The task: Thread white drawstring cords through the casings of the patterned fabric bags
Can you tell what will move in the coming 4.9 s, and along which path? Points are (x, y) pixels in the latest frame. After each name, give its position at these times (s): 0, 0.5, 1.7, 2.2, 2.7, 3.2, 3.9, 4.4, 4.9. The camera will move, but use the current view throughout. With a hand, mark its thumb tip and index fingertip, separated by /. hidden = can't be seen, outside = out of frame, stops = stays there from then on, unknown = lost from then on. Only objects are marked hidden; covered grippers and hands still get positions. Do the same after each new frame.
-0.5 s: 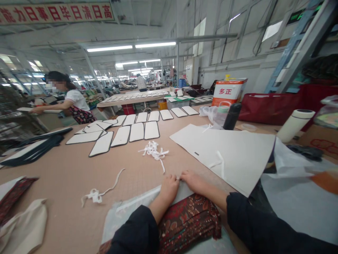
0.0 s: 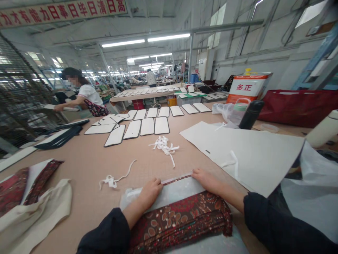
red patterned fabric piece with white backing: (174, 190) (163, 197) (154, 203) (150, 205) (151, 205) (152, 205) (152, 204) (151, 206) (157, 202)
left hand: (160, 188)/(162, 190) (133, 200)/(136, 201) (126, 203)/(126, 199) (126, 201)/(126, 198) (127, 201)/(128, 202) (127, 203)/(129, 203) (128, 204)/(131, 202) (128, 203)/(132, 202) (138, 197)/(140, 193)

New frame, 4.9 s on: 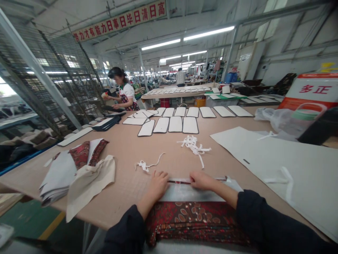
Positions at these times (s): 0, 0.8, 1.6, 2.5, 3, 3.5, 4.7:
white cord strip: (144, 166) (144, 166) (144, 166) (153, 155) (154, 158) (135, 167) (131, 181)
white cord strip: hidden hidden hidden hidden hidden (204, 142) (180, 172)
red patterned fabric piece with white backing: hidden hidden (197, 191) (186, 192) stops
left hand: (168, 182)/(169, 180) (178, 195)/(181, 194) (164, 186)/(164, 187) (134, 162)/(132, 160) (136, 162)/(140, 162) (134, 168)/(133, 166) (156, 173)/(158, 171)
right hand: (195, 184)/(194, 184) (190, 182)/(190, 183) (224, 183)/(219, 177) (173, 155)/(173, 157) (186, 151)/(188, 154) (213, 138)/(213, 142) (203, 169)/(198, 169)

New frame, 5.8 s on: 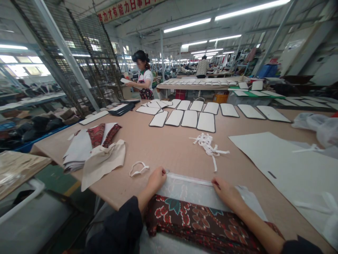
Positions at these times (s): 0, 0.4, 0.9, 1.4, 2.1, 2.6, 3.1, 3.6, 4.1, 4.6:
white cord strip: (189, 179) (189, 179) (194, 178) (205, 180) (212, 180) (212, 181) (201, 179) (221, 181) (205, 176) (202, 176)
red patterned fabric piece with white backing: (192, 192) (192, 192) (192, 192) (192, 192) (192, 192) (192, 192) (202, 190) (217, 192) (227, 196) (202, 183)
left hand: (163, 176)/(165, 175) (164, 175)/(165, 173) (172, 181)/(179, 175) (199, 187)/(200, 184) (201, 186)/(205, 183) (201, 185)/(206, 182) (172, 180)/(178, 179) (202, 180)/(203, 180) (241, 185)/(240, 184) (239, 184)/(240, 184)
right hand: (215, 184)/(214, 186) (215, 183)/(213, 186) (215, 183)/(213, 185) (214, 181)/(213, 183) (245, 187)/(242, 185) (245, 186)/(241, 183) unknown

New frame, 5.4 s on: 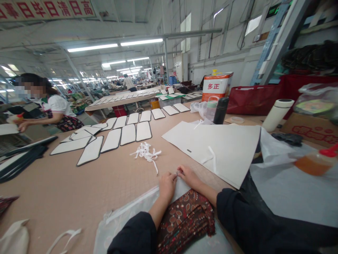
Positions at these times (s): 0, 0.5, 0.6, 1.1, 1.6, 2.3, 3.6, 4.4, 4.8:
white cord strip: (148, 193) (148, 194) (148, 194) (148, 194) (147, 193) (145, 197) (161, 186) (151, 194) hidden
red patterned fabric piece with white backing: (148, 202) (148, 202) (148, 202) (148, 202) (148, 202) (170, 196) (160, 201) (150, 211) (142, 218)
left hand: (176, 178)/(177, 178) (176, 179)/(177, 179) (176, 180)/(177, 179) (176, 181)/(177, 179) (175, 180)/(177, 180) (172, 181)/(172, 180) (150, 195)/(153, 195) (131, 209)/(134, 209) (130, 214)/(131, 216)
right hand: (180, 174)/(178, 172) (178, 171)/(178, 174) (178, 171)/(178, 173) (179, 172)/(178, 173) (178, 170)/(177, 170) (179, 176)/(175, 176) (177, 182)/(177, 185) (171, 184)/(169, 189) (156, 202)/(155, 204)

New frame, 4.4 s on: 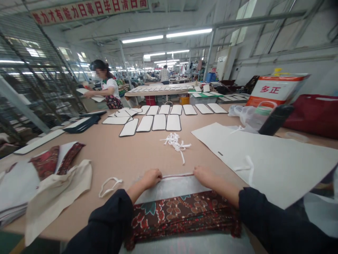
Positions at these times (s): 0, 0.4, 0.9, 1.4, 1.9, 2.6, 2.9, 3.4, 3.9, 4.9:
red patterned fabric piece with white backing: (175, 187) (168, 189) (160, 194) (155, 195) (154, 199) (156, 196) (157, 195) (158, 193) (157, 194) (166, 202)
left hand: (159, 180)/(161, 181) (158, 182)/(158, 185) (148, 185)/(148, 188) (141, 191)/(143, 192) (137, 190)/(138, 186) (137, 187)/(135, 183) (139, 188)/(140, 188) (139, 188)/(141, 186) (140, 188)/(143, 186) (146, 202)/(148, 204)
right hand: (197, 174)/(194, 178) (181, 183)/(179, 184) (163, 182)/(160, 184) (156, 183)/(154, 187) (146, 185)/(145, 186) (144, 182)/(141, 184) (142, 181)/(140, 184) (143, 181)/(141, 182) (142, 179)/(140, 180) (193, 194)/(189, 196)

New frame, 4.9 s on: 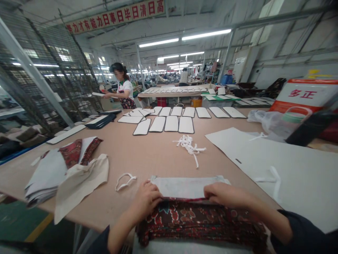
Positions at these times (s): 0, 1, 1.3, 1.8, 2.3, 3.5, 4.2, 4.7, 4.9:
white cord strip: (126, 181) (154, 170) (165, 168) (175, 173) (178, 178) (183, 177) (179, 181) stops
left hand: (162, 199)/(164, 201) (145, 173)/(147, 176) (144, 173)/(146, 170) (153, 177)/(153, 172) (156, 178)/(154, 180) unknown
right hand: (211, 198)/(206, 200) (157, 172)/(156, 172) (183, 168)/(182, 170) (195, 174)/(196, 178) (199, 179)/(202, 183) (207, 169)/(206, 169) (203, 181)/(203, 183) stops

